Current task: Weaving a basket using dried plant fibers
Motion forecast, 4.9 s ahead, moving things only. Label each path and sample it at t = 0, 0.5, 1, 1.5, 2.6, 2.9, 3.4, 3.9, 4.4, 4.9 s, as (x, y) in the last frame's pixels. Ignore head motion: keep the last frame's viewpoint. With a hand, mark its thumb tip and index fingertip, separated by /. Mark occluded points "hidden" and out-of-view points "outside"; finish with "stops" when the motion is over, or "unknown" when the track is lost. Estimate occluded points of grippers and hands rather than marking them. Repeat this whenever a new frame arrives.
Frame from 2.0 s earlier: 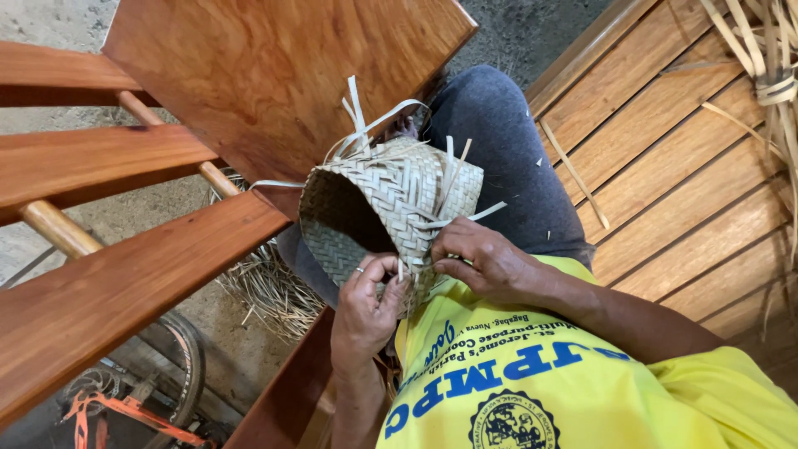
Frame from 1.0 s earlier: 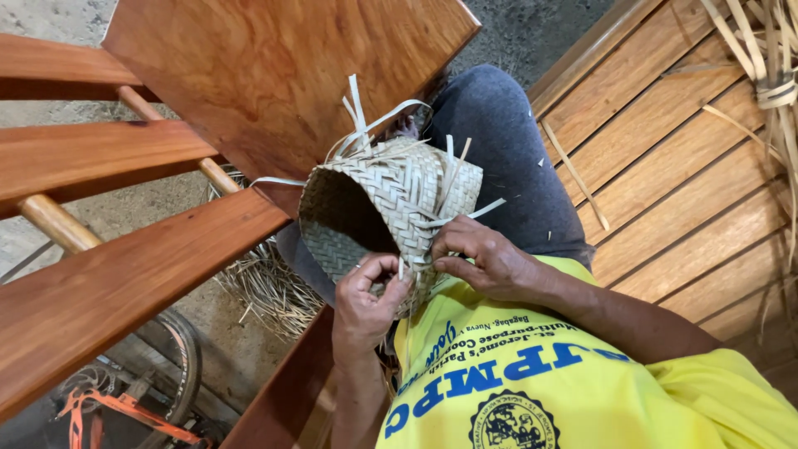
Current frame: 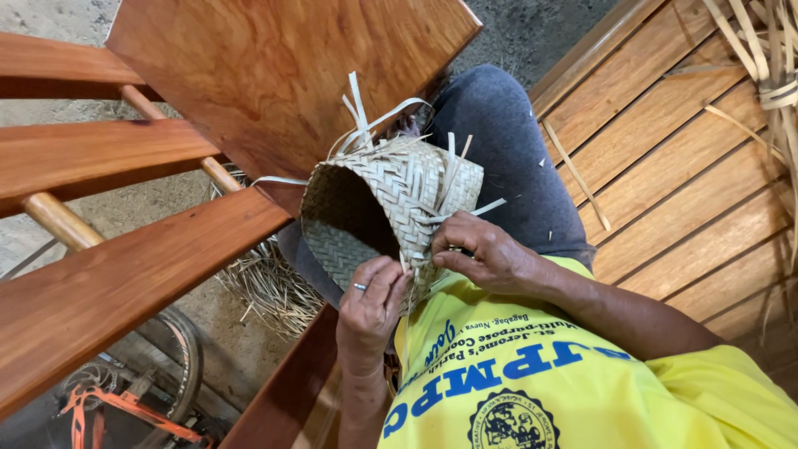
left hand: (408, 275)/(400, 266) (407, 271)/(405, 264) (413, 261)/(408, 250) (399, 250)/(402, 251) (415, 253)/(413, 251) stops
right hand: (437, 262)/(443, 261) (427, 265)/(433, 263) (431, 259)/(437, 259) (438, 259)/(446, 259) (438, 276)/(447, 270) (437, 275)/(447, 274) (435, 270)/(441, 267) (447, 278)/(448, 275) (436, 273)/(438, 261) (441, 263)/(438, 259)

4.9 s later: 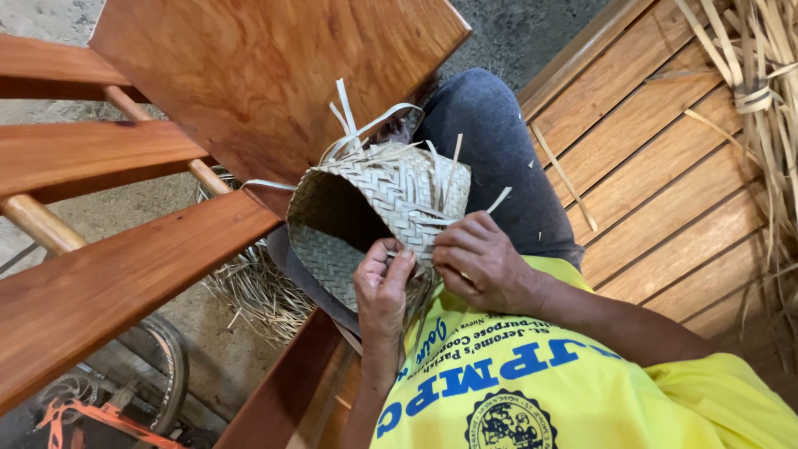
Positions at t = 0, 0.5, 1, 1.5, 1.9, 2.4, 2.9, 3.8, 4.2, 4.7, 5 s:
left hand: (410, 250)/(412, 253) (401, 251)/(407, 252) (415, 285)/(411, 272) (420, 288)/(417, 273) (422, 283)/(417, 269) (428, 284)/(425, 265) (430, 288)/(425, 269) (444, 288)/(431, 269) (438, 283)/(427, 272) (434, 280)/(425, 266) (442, 286)/(424, 258)
right hand: (437, 264)/(433, 261) (440, 263)/(441, 262) (439, 273)/(444, 270) (441, 279)/(444, 273) (442, 273)/(442, 270) (440, 271)/(439, 263) (452, 269)/(454, 270) (452, 270)/(456, 267) (460, 267)/(460, 266) (453, 266)/(458, 272) (452, 270)/(457, 277)

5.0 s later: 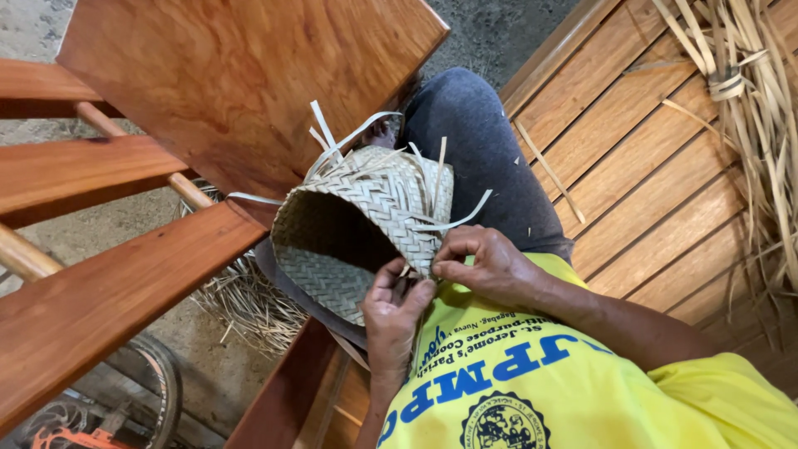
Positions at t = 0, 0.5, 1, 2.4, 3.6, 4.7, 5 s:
partly woven straw basket: (362, 232) (359, 233) (360, 233) (360, 232) (370, 225) (381, 226) (383, 227)
left hand: (428, 289)/(409, 262) (433, 288)/(422, 278) (433, 286)/(423, 272) (423, 280)/(416, 273) (413, 298)/(396, 283) (410, 298)/(391, 276) (413, 296)/(393, 272)

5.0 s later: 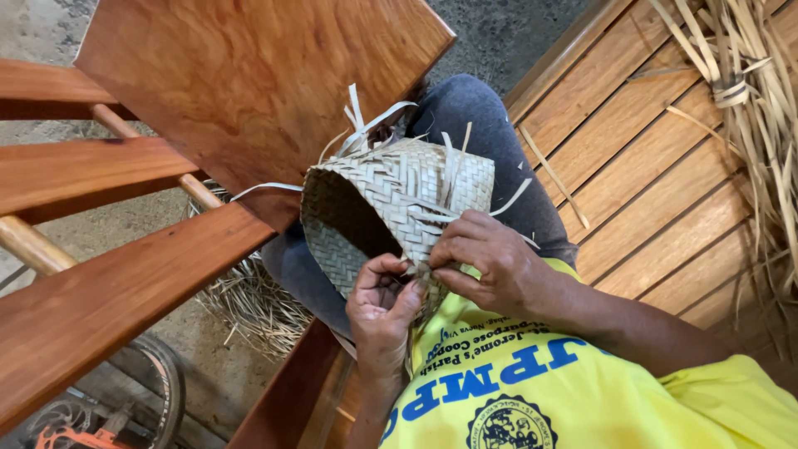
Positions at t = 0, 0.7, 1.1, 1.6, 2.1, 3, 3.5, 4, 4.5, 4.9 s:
left hand: (420, 290)/(401, 266) (414, 280)/(404, 265) (410, 275)/(402, 264) (406, 276)/(398, 261) (399, 280)/(393, 270) (412, 277)/(410, 263) (422, 281)/(422, 274) (425, 287)/(422, 273) (419, 285)/(415, 273) (407, 275)/(406, 272)
right hand: (437, 278)/(436, 268) (444, 283)/(445, 281) (445, 275)/(446, 271) (439, 276)/(440, 266) (448, 269)/(451, 263) (464, 307)/(472, 305) (441, 284)/(436, 284) (441, 280)/(440, 288) (433, 280)/(435, 283) (427, 278)/(427, 282)

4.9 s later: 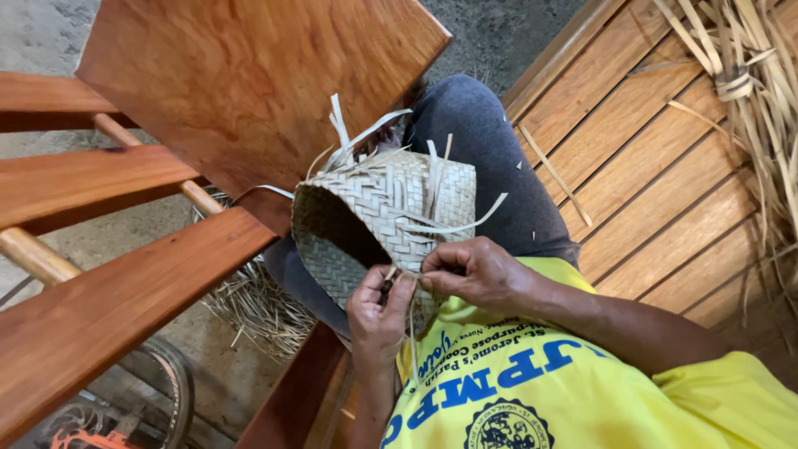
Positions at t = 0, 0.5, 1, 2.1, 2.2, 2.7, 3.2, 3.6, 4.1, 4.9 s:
left hand: (408, 282)/(408, 279) (406, 281)/(407, 281) (412, 287)/(405, 270) (414, 285)/(417, 268) (420, 287)/(420, 271) (420, 284)/(418, 271) (424, 280)/(417, 269) (425, 280)/(420, 267) (424, 283)/(426, 260) (423, 293)/(421, 276)
right hand: (428, 285)/(428, 289) (452, 303)/(457, 298) (451, 287)/(464, 295) (465, 275)/(453, 266) (460, 275)/(450, 266) (455, 273)/(454, 265) (481, 248)/(474, 236) (483, 248)/(480, 238) (497, 288)/(482, 281) (497, 286)/(485, 277)

